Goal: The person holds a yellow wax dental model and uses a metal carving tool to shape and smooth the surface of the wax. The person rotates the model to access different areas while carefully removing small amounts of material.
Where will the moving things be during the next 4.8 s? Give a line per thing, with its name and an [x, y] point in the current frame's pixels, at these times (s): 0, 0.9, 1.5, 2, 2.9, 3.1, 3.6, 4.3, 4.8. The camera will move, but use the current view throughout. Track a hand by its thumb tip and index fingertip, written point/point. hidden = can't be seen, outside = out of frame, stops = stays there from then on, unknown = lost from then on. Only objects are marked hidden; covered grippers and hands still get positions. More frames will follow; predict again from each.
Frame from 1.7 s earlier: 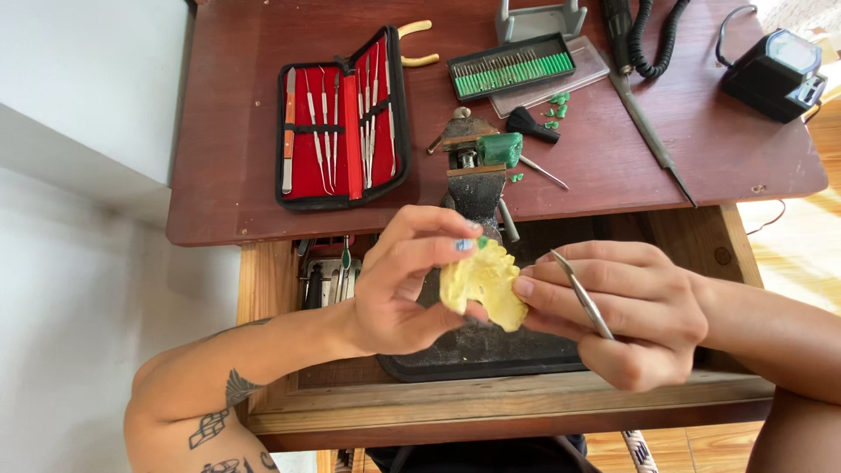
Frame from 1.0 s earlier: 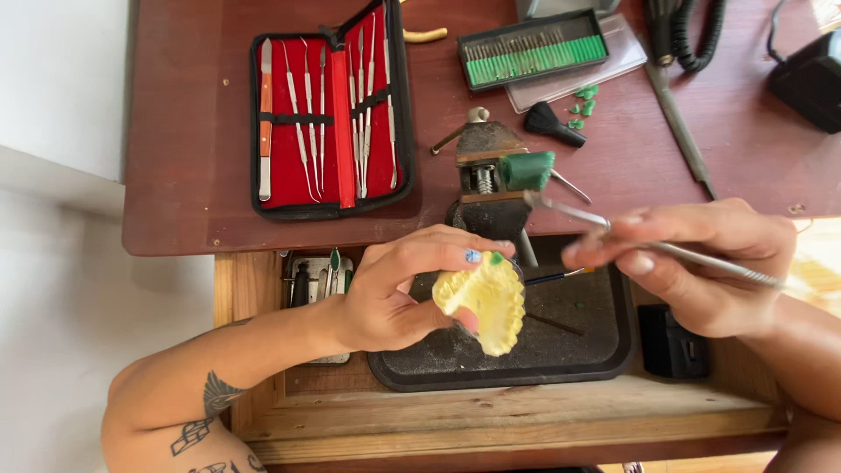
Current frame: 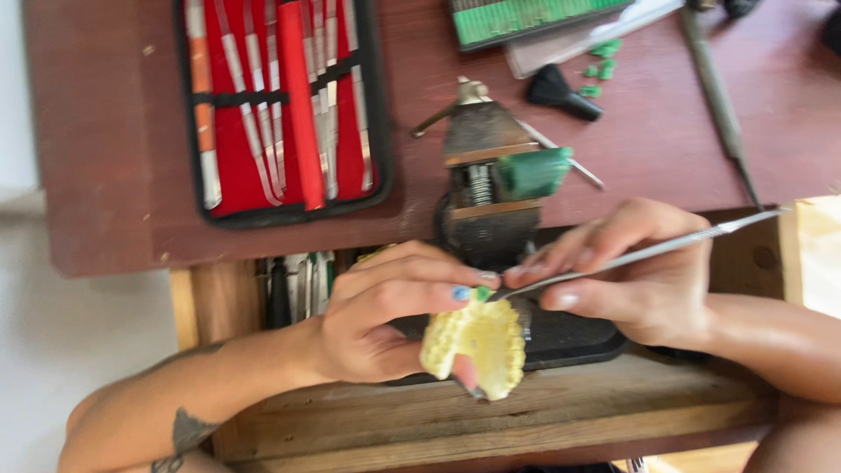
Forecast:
yellow dental model: [478, 340] [474, 336] [482, 334] [473, 340] [459, 333] [459, 337] [461, 341] stops
metal carving tool: [640, 255] [699, 294] [683, 276] [636, 266] [641, 278] [615, 314] stops
left hand: [473, 378]/[461, 298] [463, 375]/[450, 299] [469, 370]/[464, 294] [469, 377]/[459, 294] [436, 346]/[469, 264] [439, 353]/[466, 277] [445, 365]/[466, 291] [435, 355]/[462, 292] [438, 358]/[464, 293]
right hand: [557, 305]/[588, 271] [580, 308]/[587, 282] [567, 290]/[570, 275] [548, 298]/[574, 276] [584, 313]/[582, 298] [567, 333]/[590, 338] [556, 328]/[579, 322] [552, 332]/[577, 321] [557, 341]/[575, 321]

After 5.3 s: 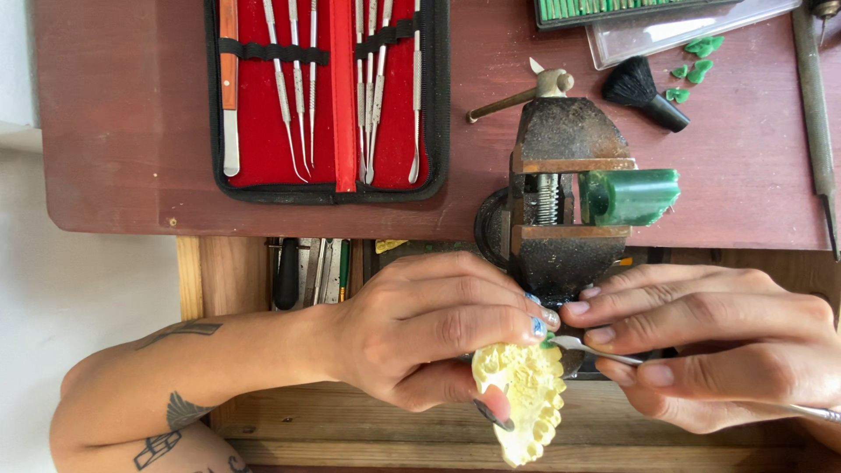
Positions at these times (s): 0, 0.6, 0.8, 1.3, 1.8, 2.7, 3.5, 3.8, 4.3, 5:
yellow dental model: [522, 393] [517, 381] [519, 381] [521, 380] [521, 381] [523, 378] [534, 391] [537, 389] [548, 396] [550, 397]
metal carving tool: [700, 377] [716, 366] [722, 358] [729, 352] [732, 351] [730, 346] [746, 329] [746, 326] stops
left hand: [498, 408]/[532, 329] [493, 383]/[542, 320] [494, 382]/[544, 322] [499, 382]/[542, 320] [493, 379]/[545, 318] [500, 375]/[547, 314] [512, 404]/[543, 323] [513, 399]/[550, 322] [525, 408]/[554, 324] [529, 398]/[557, 324]
right hand: [624, 385]/[652, 375] [624, 371]/[661, 367] [632, 368]/[664, 367] [640, 367]/[669, 362] [630, 362]/[667, 360] [628, 362]/[664, 356] [640, 357]/[667, 336] [618, 353]/[659, 336] [610, 346]/[661, 330] [610, 348]/[662, 331]

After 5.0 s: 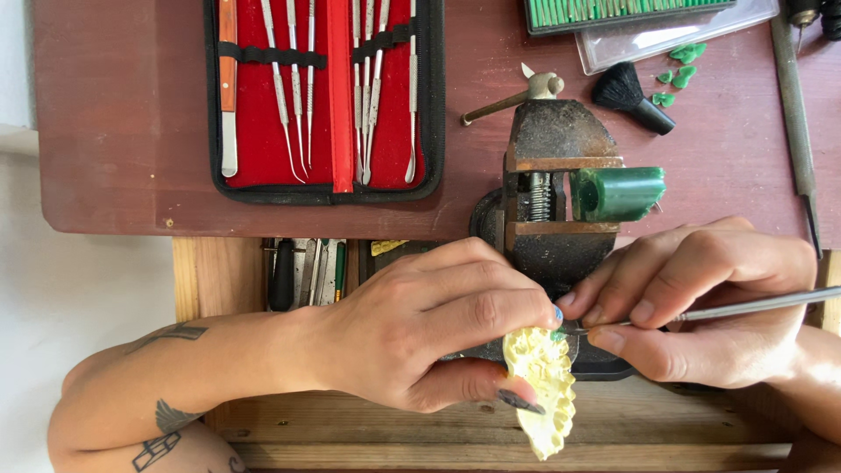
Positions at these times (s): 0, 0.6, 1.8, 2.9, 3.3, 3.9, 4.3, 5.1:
metal carving tool: [723, 311] [727, 311] [733, 309] [735, 314] [742, 341] [730, 389] [729, 387] [726, 398]
right hand: [600, 341]/[648, 323] [600, 346]/[642, 324] [606, 338]/[653, 323] [600, 344]/[653, 327] [620, 362]/[652, 344] [626, 386]/[635, 366] [617, 376]/[640, 360] [619, 391]/[631, 365]

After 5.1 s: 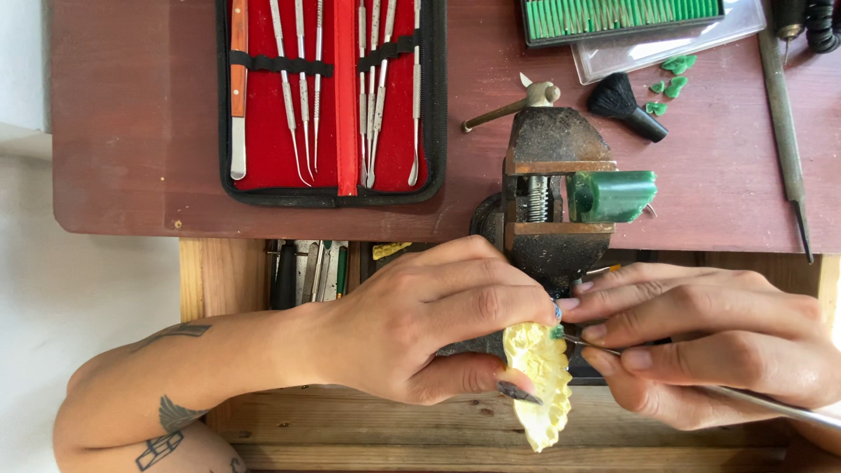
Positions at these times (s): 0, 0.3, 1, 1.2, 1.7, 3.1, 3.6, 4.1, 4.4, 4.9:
yellow dental model: [539, 381] [542, 381] [550, 382] [550, 382] [552, 384] [553, 390] [552, 393] [553, 393] [549, 392] [546, 390]
metal carving tool: [716, 388] [720, 386] [721, 394] [719, 396] [716, 403] [731, 341] [730, 352] [732, 366] [723, 397] [719, 400]
left hand: [520, 380]/[552, 317] [518, 379]/[549, 315] [526, 385]/[551, 314] [521, 386]/[549, 316] [531, 392]/[549, 317] [539, 412]/[545, 327] [539, 413]/[546, 327] [542, 412]/[546, 329] [515, 399]/[545, 327] [516, 395]/[546, 327]
right hand: [615, 384]/[626, 358] [609, 373]/[632, 357] [602, 369]/[630, 356] [599, 365]/[630, 359] [603, 374]/[632, 363] [601, 354]/[642, 341] [602, 361]/[637, 349] [601, 371]/[631, 356] [621, 403]/[628, 377] [626, 402]/[627, 378]

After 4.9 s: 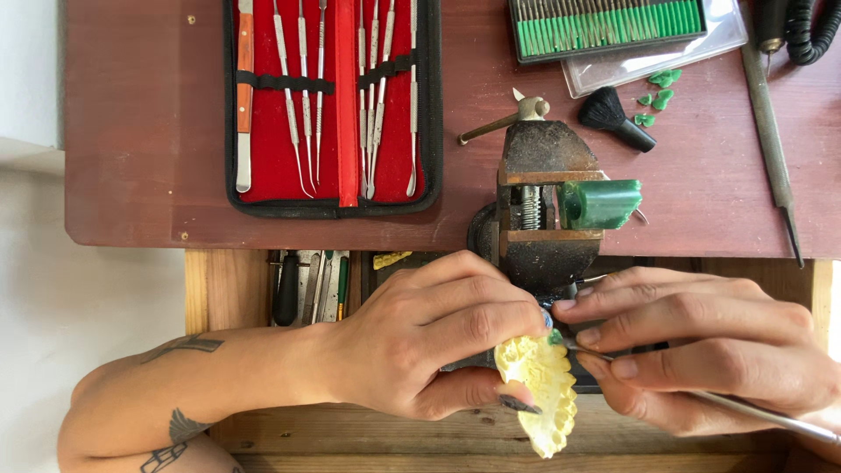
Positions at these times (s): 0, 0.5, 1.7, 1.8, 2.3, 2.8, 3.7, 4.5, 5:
metal carving tool: [707, 395] [708, 398] [707, 401] [702, 383] [708, 361] [712, 350] [711, 344] [714, 353] [708, 361]
right hand: [619, 400]/[619, 377] [616, 403]/[616, 380] [612, 401]/[618, 380] [615, 391]/[619, 368] [620, 376]/[622, 363] [614, 364]/[626, 355] [616, 367]/[624, 358] [623, 376]/[624, 362] [619, 376]/[618, 361]

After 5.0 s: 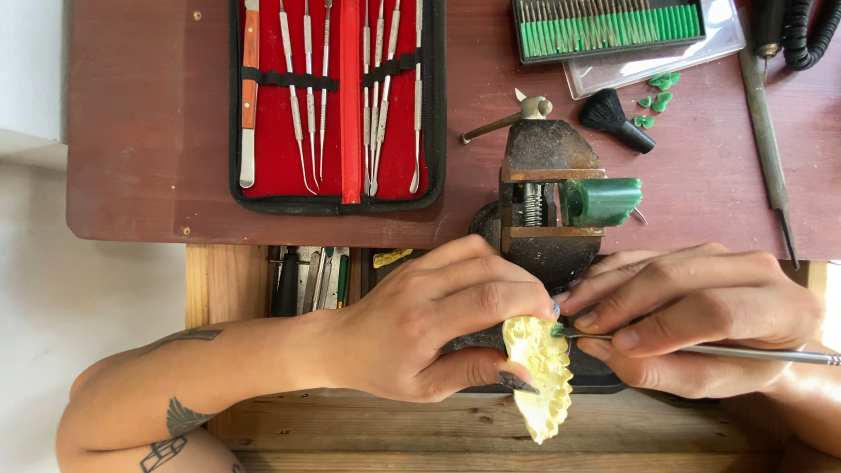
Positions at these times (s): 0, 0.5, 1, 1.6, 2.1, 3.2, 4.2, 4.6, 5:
yellow dental model: [540, 373] [541, 375] [542, 374] [547, 377] [548, 377] [555, 382] stops
metal carving tool: [710, 349] [712, 350] [711, 355] [712, 325] [711, 323] [716, 325] [716, 328] [711, 396] [711, 390]
left hand: [517, 370]/[548, 310] [520, 372]/[548, 318] [518, 374]/[547, 315] [519, 387]/[545, 317] [530, 387]/[546, 317] [538, 397]/[555, 320] stops
right hand: [622, 365]/[622, 351] [609, 362]/[622, 348] [605, 366]/[623, 347] [594, 342]/[628, 329] [596, 341]/[631, 328] [593, 346]/[629, 333] [595, 345]/[625, 335] [622, 393]/[630, 368] [610, 381]/[610, 362]

